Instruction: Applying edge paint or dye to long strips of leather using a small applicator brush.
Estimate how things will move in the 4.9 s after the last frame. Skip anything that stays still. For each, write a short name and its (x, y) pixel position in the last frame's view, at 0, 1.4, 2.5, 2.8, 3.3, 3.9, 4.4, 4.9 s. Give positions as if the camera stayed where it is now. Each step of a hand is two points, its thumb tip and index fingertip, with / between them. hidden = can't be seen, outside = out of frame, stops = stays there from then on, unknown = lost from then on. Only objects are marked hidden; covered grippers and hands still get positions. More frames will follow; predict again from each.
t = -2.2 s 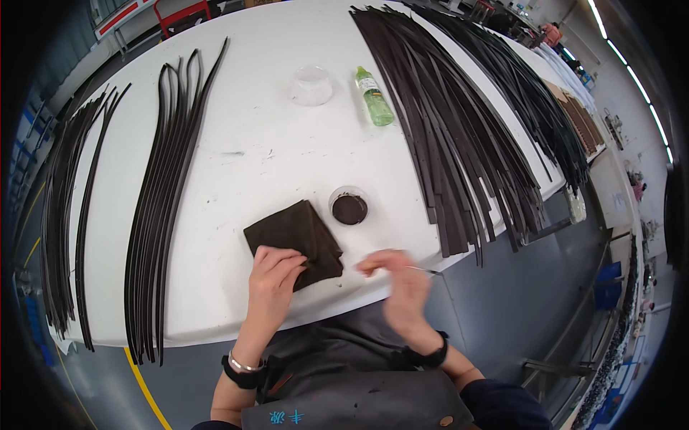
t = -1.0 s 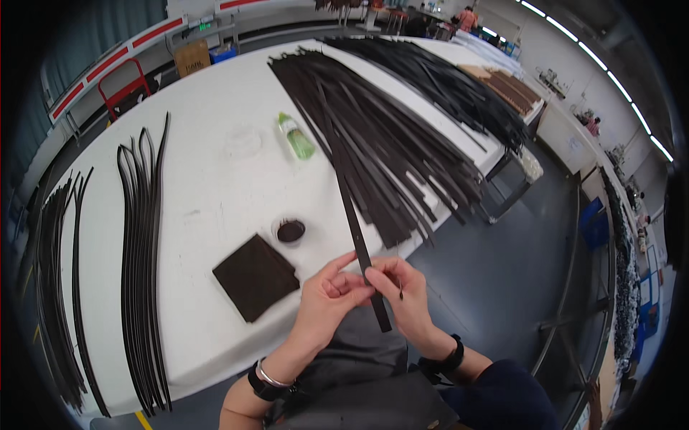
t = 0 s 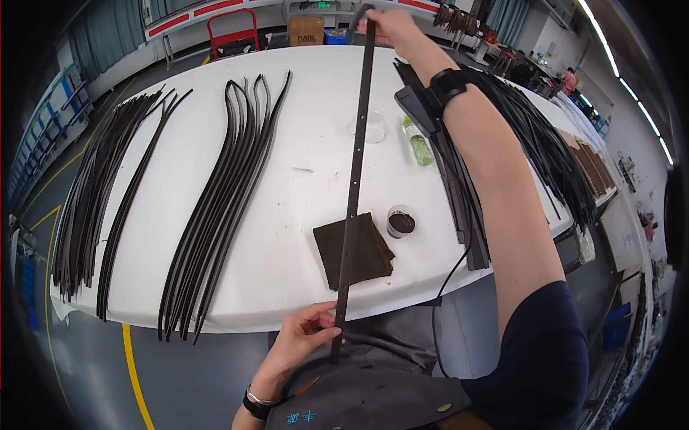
dark brown leather strap with punched holes: (360, 134) (336, 196) (334, 196) (335, 197) (339, 196) (344, 205) stops
thin metal applicator with dark tip: hidden hidden (420, 222) (419, 223) (424, 213) (396, 235) (398, 240) (396, 243)
left hand: (336, 332)/(338, 305) (349, 249)/(357, 234) (343, 256)/(353, 240) (343, 256)/(353, 240) (348, 257)/(357, 243) (355, 255)/(363, 237) stops
right hand: (361, 13)/(360, 24) (422, 272)/(409, 263) (403, 223)/(411, 228) (403, 222)/(410, 228) (434, 200)/(418, 219) (394, 227)/(389, 238) (378, 241)/(382, 241) (378, 241)/(377, 243)

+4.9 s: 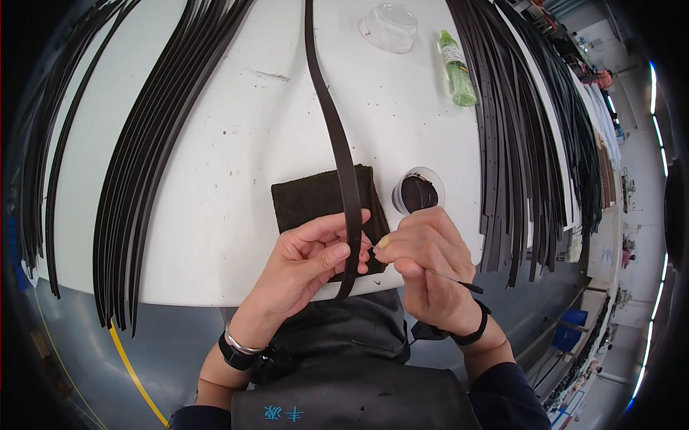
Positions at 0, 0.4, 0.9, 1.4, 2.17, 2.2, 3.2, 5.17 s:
thin metal applicator with dark tip: (422, 267) (418, 270) (417, 272) (418, 270) (415, 266) (415, 267) (423, 166) (459, 200)
right hand: (393, 254)/(389, 251) (374, 262)/(387, 252) (376, 262)/(386, 251) (378, 262)/(386, 251) (376, 258)/(386, 250) (376, 257)/(385, 249) (375, 174)/(395, 161) (439, 193)/(446, 206)

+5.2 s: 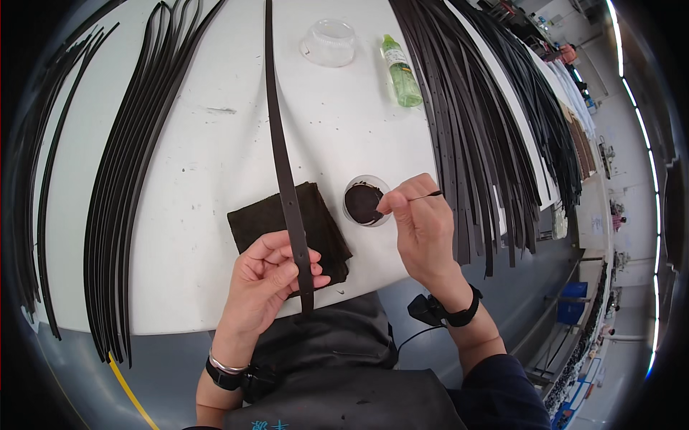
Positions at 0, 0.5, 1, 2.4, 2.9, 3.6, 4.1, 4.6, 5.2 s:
thin metal applicator with dark tip: (407, 201) (408, 203) (396, 234) (366, 273) (365, 272) (410, 202) (395, 203) (397, 243) (366, 271)
right hand: (385, 198)/(396, 209) (389, 196)/(391, 207) (406, 219)/(383, 236) (326, 274)/(331, 263) (325, 275)/(331, 262) (391, 198)/(396, 205) (380, 198)/(385, 207) (397, 229)/(385, 244) (328, 268)/(334, 258)

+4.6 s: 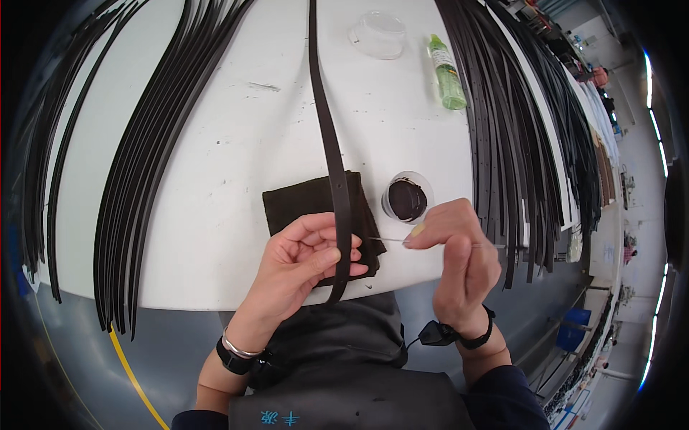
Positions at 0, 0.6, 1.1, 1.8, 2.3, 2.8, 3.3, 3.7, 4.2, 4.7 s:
thin metal applicator with dark tip: (439, 243) (405, 268) (404, 276) (401, 270) (408, 263) (394, 213) (418, 170) (461, 210) (440, 203) (431, 201)
right hand: (442, 229)/(426, 242) (365, 261)/(374, 252) (364, 267)/(372, 257) (362, 265)/(368, 251) (377, 257)/(378, 254) (357, 219)/(375, 212) (392, 168)/(393, 153) (448, 192)/(428, 180) (420, 199)/(426, 209) (417, 196)/(422, 205)

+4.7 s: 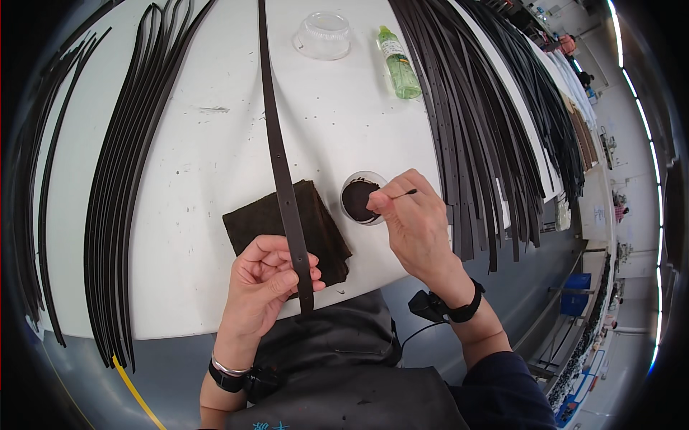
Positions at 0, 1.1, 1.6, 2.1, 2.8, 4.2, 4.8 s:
dark brown leather strap with punched holes: (278, 156) (287, 169) (286, 170) (285, 171) (284, 171) (289, 161) (281, 157)
thin metal applicator with dark tip: (392, 199) (372, 275) (368, 277) (369, 277) (367, 272) (371, 166) (399, 197)
left hand: (292, 273)/(291, 246) (302, 270)/(302, 230) (302, 271)/(303, 230) (301, 271)/(301, 231) (300, 269)/(300, 230) (302, 269)/(298, 243) (297, 271)/(293, 239)
right hand: (376, 196)/(383, 204) (330, 278)/(341, 266) (325, 281)/(333, 268) (328, 278)/(335, 267) (330, 273)/(336, 266) (363, 170)/(348, 141) (379, 193)/(383, 203)

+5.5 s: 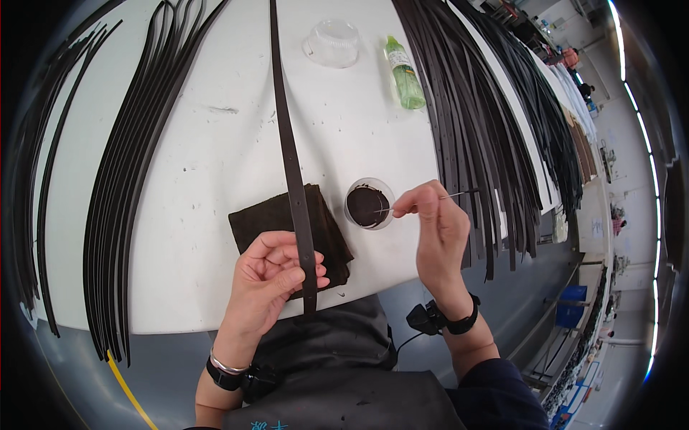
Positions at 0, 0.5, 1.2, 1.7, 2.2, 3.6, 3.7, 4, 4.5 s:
dark brown leather strap with punched holes: (290, 158) (296, 165) (297, 174) (297, 175) (291, 170) (296, 173) stops
thin metal applicator with dark tip: (426, 202) (397, 235) (374, 282) (373, 282) (403, 233) (382, 268) (381, 268) (375, 275) (371, 285)
right hand: (418, 189)/(400, 207) (412, 215)/(381, 234) (332, 280)/(342, 270) (331, 277)/(341, 267) (404, 220)/(395, 236) (354, 264)/(353, 261) (352, 265)/(351, 262) (337, 271)/(344, 263) (340, 274)/(340, 268)

